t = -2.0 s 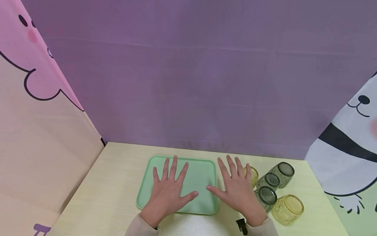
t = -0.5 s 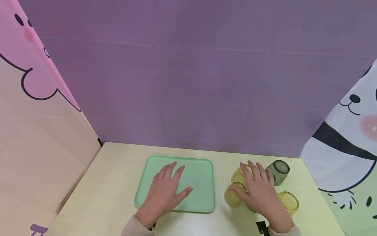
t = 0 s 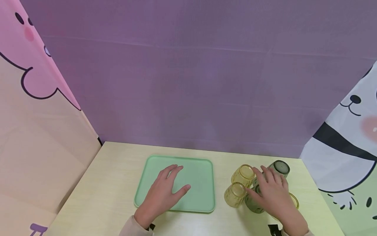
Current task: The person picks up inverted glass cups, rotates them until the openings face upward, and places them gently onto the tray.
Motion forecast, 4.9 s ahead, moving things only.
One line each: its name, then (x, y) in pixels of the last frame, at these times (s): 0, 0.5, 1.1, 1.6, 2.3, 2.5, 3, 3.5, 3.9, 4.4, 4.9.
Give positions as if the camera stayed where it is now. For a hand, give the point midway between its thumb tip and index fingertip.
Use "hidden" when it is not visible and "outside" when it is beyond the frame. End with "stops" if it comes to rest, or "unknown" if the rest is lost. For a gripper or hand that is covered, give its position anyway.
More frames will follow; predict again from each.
wide yellow glass cup: (290, 204) (290, 204) (290, 204) (280, 205) (278, 212) (276, 214) (274, 212) (264, 202) (255, 191) (241, 178) (225, 176)
right hand: (243, 177) (259, 182) (270, 189) (272, 195) (272, 202) (272, 204) (268, 203) (260, 194) (255, 183) (246, 174) (233, 172)

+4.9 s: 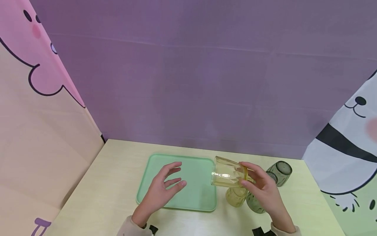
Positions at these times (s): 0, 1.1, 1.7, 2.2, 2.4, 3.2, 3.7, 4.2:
wide yellow glass cup: (229, 173) (212, 173) (210, 175) (209, 176) (206, 176) (185, 175) (181, 175) (176, 171)
left hand: (179, 171) (190, 171) (192, 171) (191, 171) (190, 172) (181, 172) (178, 171) (173, 168)
right hand: (235, 171) (217, 170) (215, 171) (214, 172) (213, 173) (218, 174) (222, 176) (232, 178)

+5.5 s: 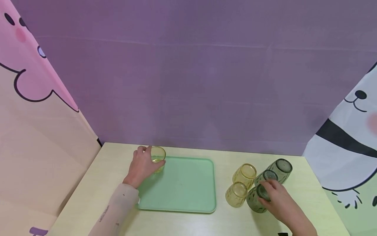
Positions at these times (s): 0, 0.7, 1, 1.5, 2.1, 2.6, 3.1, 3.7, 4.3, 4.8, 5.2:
wide dark gray glass cup: (259, 199) (259, 199) (259, 199) (258, 203) (258, 211) (246, 206) (235, 190) (223, 181) (217, 178) (214, 178) (213, 178)
left hand: (153, 152) (152, 151) (151, 151) (156, 152) (164, 160) (168, 163) (173, 165) (182, 171) (192, 176) stops
right hand: (252, 188) (252, 189) (252, 189) (253, 192) (251, 199) (245, 196) (241, 183) (231, 178) (225, 177) (221, 176) (221, 176)

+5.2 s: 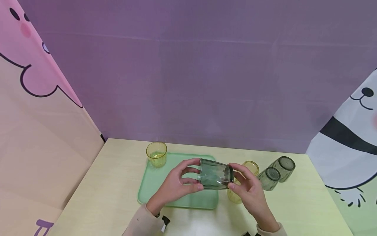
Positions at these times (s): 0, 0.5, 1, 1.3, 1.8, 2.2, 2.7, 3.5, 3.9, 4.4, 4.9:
wide dark gray glass cup: (216, 174) (213, 173) (197, 164) (192, 163) (186, 159) (184, 157) (184, 155) stops
left hand: (196, 170) (194, 167) (188, 160) (186, 157) (183, 154) (182, 151) (181, 151) (180, 152) (179, 151) (179, 154) (182, 162)
right hand: (223, 173) (222, 172) (225, 174) (226, 175) (230, 178) (231, 180) (229, 181) stops

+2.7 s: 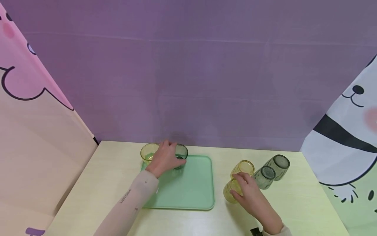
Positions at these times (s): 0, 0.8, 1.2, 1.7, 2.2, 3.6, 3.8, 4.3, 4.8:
narrow yellow glass cup: (233, 191) (233, 191) (233, 190) (232, 191) (228, 188) (216, 181) (214, 180) stops
left hand: (176, 152) (175, 154) (174, 153) (174, 156) (178, 164) (193, 175) (195, 177) stops
right hand: (225, 181) (225, 181) (226, 182) (226, 181) (224, 180) (220, 176) (219, 176) stops

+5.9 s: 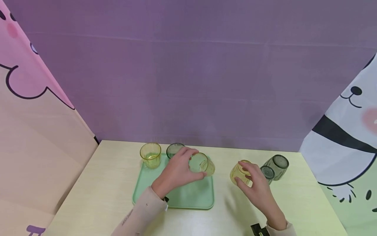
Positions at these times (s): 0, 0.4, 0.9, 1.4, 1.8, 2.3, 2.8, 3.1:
right hand: (231, 169) (239, 169) (253, 169) (255, 170) stops

